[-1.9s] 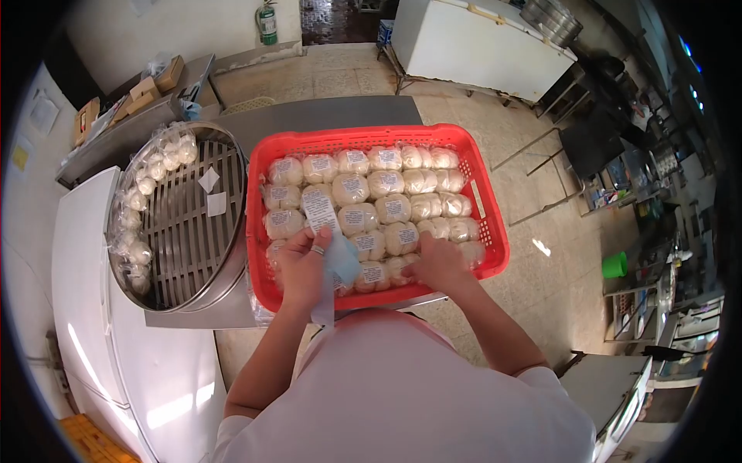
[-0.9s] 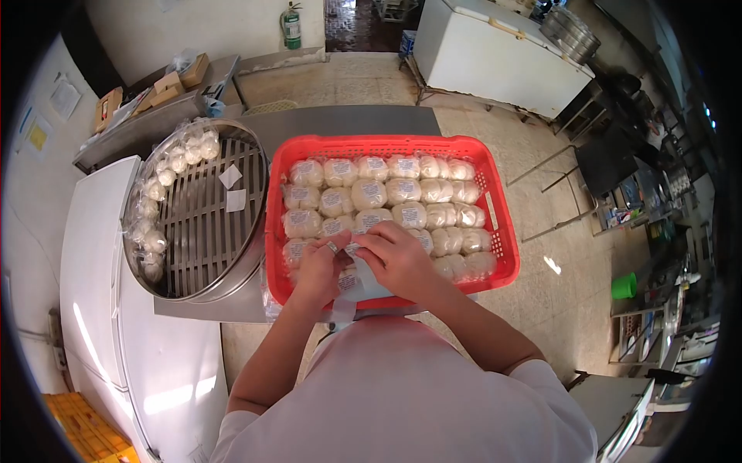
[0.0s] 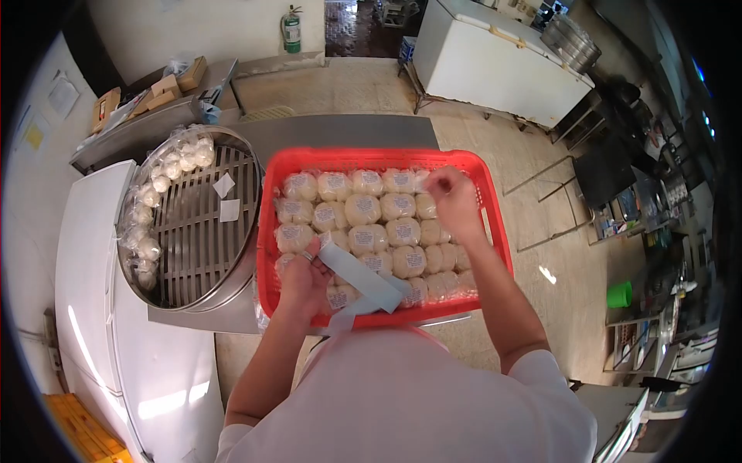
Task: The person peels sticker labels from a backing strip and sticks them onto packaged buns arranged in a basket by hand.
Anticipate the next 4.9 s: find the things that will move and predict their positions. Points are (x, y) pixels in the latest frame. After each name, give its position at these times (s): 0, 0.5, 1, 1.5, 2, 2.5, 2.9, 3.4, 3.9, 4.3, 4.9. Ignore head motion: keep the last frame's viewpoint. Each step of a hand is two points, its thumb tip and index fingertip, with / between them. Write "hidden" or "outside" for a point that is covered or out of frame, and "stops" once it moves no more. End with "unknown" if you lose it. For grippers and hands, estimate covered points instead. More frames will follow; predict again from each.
light blue backing strip, nearly used up: (359, 279) (357, 278) (360, 289) (365, 294) (370, 290) (369, 291) (366, 290) (363, 295) (435, 334) (545, 396) (552, 339)
white printed sticker label: hidden hidden (334, 250) (352, 260) (373, 250) (439, 190) (436, 197) (433, 205) stops
left hand: (312, 240)/(323, 239) (309, 237)/(321, 238) (335, 252)/(340, 255) (360, 271)/(360, 274) (366, 281)/(372, 276) (361, 277)/(368, 275) (360, 272)/(365, 270) (369, 288)/(370, 281) (425, 385)/(433, 352) (527, 424)/(542, 398) (547, 341)/(542, 340)
right hand: (427, 186)/(428, 183) (435, 173)/(446, 167) (348, 258)/(342, 246) (364, 267)/(363, 259) (379, 254)/(378, 260) (444, 192)/(446, 187) (435, 223)/(436, 210) (360, 266)/(356, 265) (482, 331)/(456, 329) (575, 413)/(567, 414) (621, 377)/(617, 378)

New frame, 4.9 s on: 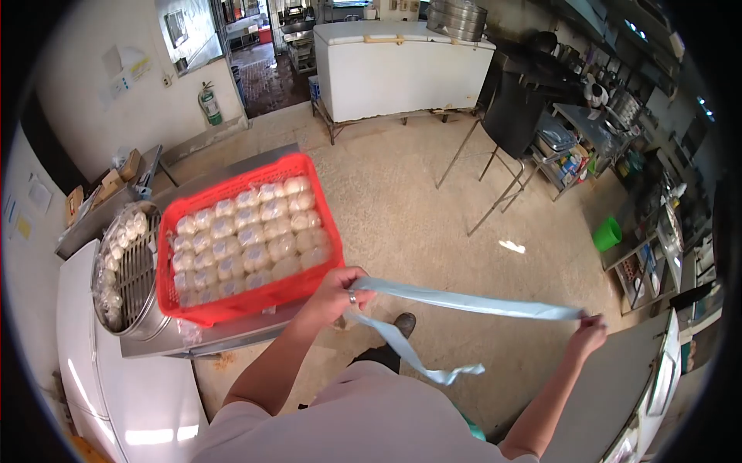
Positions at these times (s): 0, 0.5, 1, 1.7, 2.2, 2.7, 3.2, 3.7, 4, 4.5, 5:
light blue backing strip, nearly used up: (429, 297) (485, 177) (438, 103) (359, 71) (314, 59) (298, 53) (246, 81) (208, 106) (189, 115) (166, 123) (149, 137)
left hand: (375, 293)/(370, 294) (483, 174)/(481, 170) (398, 122)/(399, 121) (354, 68)/(358, 70) (300, 55)/(304, 55) (300, 51)/(301, 49) (250, 78)/(249, 80) (214, 106)/(213, 110) (190, 113)/(192, 115) (165, 121)/(167, 126) (147, 151)/(147, 147)
right hand: (601, 316)/(594, 319) (479, 171)/(488, 141) (450, 93)/(451, 95) (354, 66)/(352, 69) (326, 62)/(329, 64) (295, 56)/(295, 57) (248, 77)/(248, 78) (211, 98)/(213, 100) (187, 113)/(187, 112) (169, 119)/(167, 119) (151, 128)/(150, 126)

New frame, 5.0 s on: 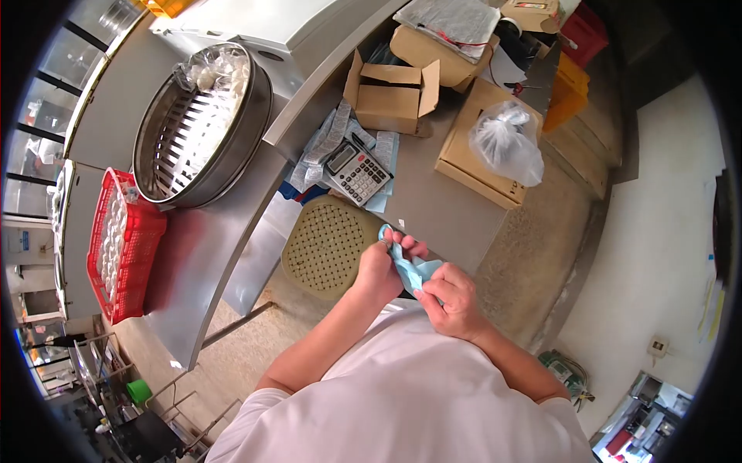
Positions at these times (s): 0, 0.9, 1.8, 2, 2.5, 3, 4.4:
light blue backing strip, nearly used up: (407, 266) (314, 221) (341, 237) (351, 246) (369, 249) (357, 261) (410, 333)
long blue strip of printed labels: (386, 160) (386, 160) (384, 151) (400, 158) (422, 227) (478, 252) (445, 251)
left hand: (391, 233)/(397, 240) (301, 175)/(303, 184) (357, 205)/(354, 205) (368, 216)/(362, 213) (372, 206)/(367, 213) (388, 214)/(371, 203) (423, 306)/(426, 294)
right hand: (420, 293)/(426, 294) (403, 181)/(404, 178) (383, 149)/(391, 146) (402, 155)/(408, 152) (453, 216)/(456, 209) (535, 235)/(532, 225) (496, 301)/(485, 290)

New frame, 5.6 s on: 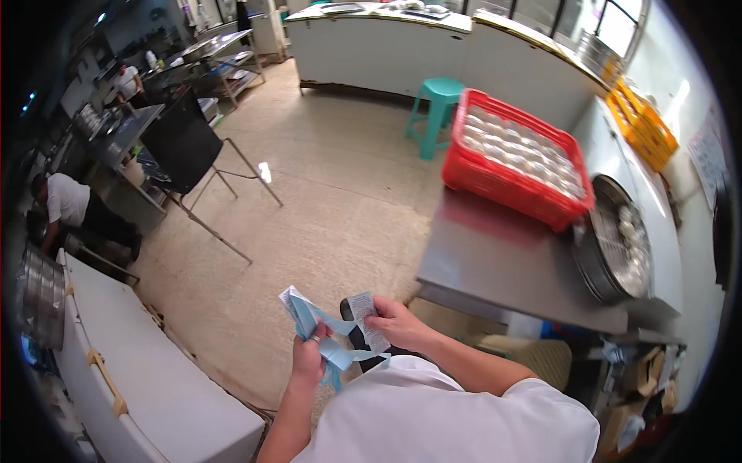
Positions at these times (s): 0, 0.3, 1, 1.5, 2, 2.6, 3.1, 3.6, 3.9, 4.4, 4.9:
light blue backing strip, nearly used up: (332, 359) (279, 259) (321, 108) (416, 73) (469, 68) (552, 104) (622, 157) (621, 228) (615, 223) stops
long blue strip of printed labels: (336, 323) (278, 207) (349, 82) (444, 56) (489, 65) (553, 82) (607, 102) (630, 160) (626, 154) (612, 142) (594, 122)
white printed sticker label: hidden hidden hidden hidden hidden hidden hidden hidden hidden (583, 122) (553, 108)
left hand: (321, 322)/(322, 321) (267, 216)/(267, 215) (335, 90)/(334, 87) (436, 63)/(440, 63) (486, 63)/(490, 63) (568, 90)/(571, 92) (639, 129)/(643, 134) (611, 199)/(621, 211) (608, 139)/(612, 141) (584, 123)/(583, 127) (554, 109)/(551, 109)
right hand: (364, 321)/(356, 313) (299, 194)/(299, 192) (371, 79)/(367, 78) (446, 57)/(448, 57) (499, 72)/(499, 75) (548, 82)/(549, 84) (584, 78)/(585, 78) (613, 147)/(613, 145) (607, 136)/(609, 140) (583, 117)/(585, 118) (553, 103)/(554, 105)

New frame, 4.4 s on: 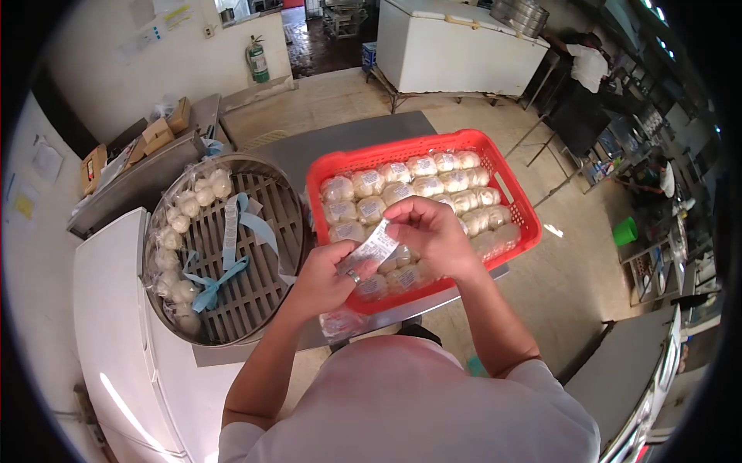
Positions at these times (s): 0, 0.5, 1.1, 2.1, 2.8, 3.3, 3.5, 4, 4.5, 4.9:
long blue strip of printed labels: (278, 251) (361, 218) (342, 251) (344, 252) (346, 252) (345, 252) (345, 248) (347, 248) (351, 244) (344, 242)
white printed sticker label: (383, 235) (447, 231) (505, 192) hidden (466, 197) stops
white printed sticker label: hidden hidden (455, 244) (418, 221) (429, 228) (473, 191) (482, 204) (481, 210) stops
white printed sticker label: hidden hidden hidden hidden hidden (442, 237) (440, 234) (439, 231) (438, 230) (439, 222)
left hand: (371, 266)/(368, 262) (448, 245)/(454, 236) (445, 254)/(445, 246) (418, 233)/(414, 234) (421, 236)/(422, 233) (426, 245)/(430, 241) (426, 241)/(428, 238) (426, 235)/(422, 238) (426, 234)/(422, 238) (423, 241)/(425, 236)
right hand: (390, 232)/(387, 221) (462, 234)/(457, 223) (511, 191)/(508, 193) (477, 212)/(472, 191) (435, 238)/(430, 224) (477, 191)/(475, 192) (481, 208)/(481, 205) (490, 235)/(480, 223) (452, 236)/(446, 225) (447, 235)/(438, 223)

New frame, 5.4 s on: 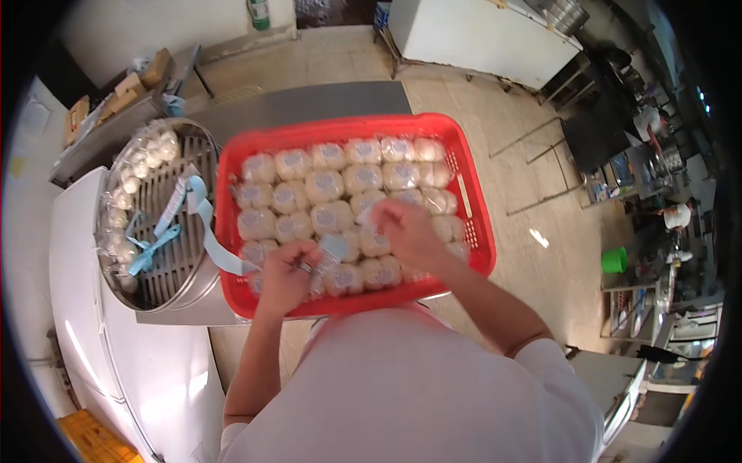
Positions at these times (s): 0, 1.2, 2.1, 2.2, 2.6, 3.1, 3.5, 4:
long blue strip of printed labels: (220, 255) (218, 250) (221, 236) (221, 234) (215, 240) stops
white printed sticker label: (368, 216) hidden hidden hidden hidden (412, 257) stops
white printed sticker label: (326, 258) (324, 241) (357, 222) (356, 212) (353, 222) (434, 139) (428, 147) (428, 147)
left hand: (316, 255)/(319, 251) (319, 252)/(319, 251) (333, 231)/(343, 220) (338, 229)/(347, 216) (330, 230)/(341, 218) (326, 223)/(331, 215) (329, 216)/(327, 214) (331, 211)/(326, 215)
right hand: (375, 222)/(375, 220) (330, 244)/(333, 228) (376, 213)/(370, 210) (371, 215)/(367, 209) (360, 221)/(357, 227) (438, 138)/(441, 137) (426, 176)/(427, 168) (402, 156)/(412, 140)

